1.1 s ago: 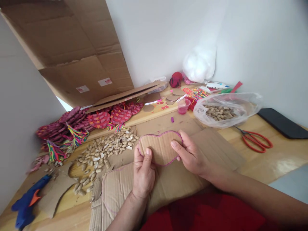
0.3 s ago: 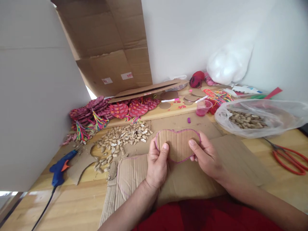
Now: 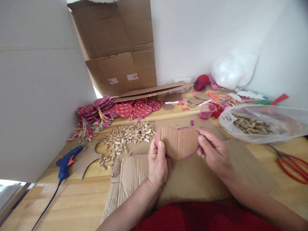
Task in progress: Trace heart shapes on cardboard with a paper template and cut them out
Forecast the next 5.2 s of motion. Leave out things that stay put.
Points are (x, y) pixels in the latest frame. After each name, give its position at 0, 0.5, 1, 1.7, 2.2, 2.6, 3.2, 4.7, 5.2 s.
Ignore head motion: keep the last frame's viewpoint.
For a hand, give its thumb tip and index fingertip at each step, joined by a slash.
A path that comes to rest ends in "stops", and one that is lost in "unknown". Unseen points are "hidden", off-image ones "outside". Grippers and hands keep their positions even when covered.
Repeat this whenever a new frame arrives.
stacked cardboard heart cutouts: (178, 142) (177, 142) (177, 138) (176, 142) (177, 143) (176, 143) (178, 144) (186, 136) (187, 137)
left hand: (161, 141)/(162, 133) (156, 138)/(159, 134) (169, 144)/(169, 136) (167, 142)/(163, 133) (166, 143)/(165, 134) (165, 143)/(164, 135) (166, 143)/(167, 140) (183, 148)/(179, 150) (193, 159)/(186, 152)
right hand: (199, 136)/(193, 131) (194, 138)/(199, 139) (176, 151)/(171, 138) (184, 140)/(184, 132) (187, 140)/(187, 132) (186, 141)/(185, 133) (196, 136)/(191, 130) (195, 136)/(196, 131) unknown

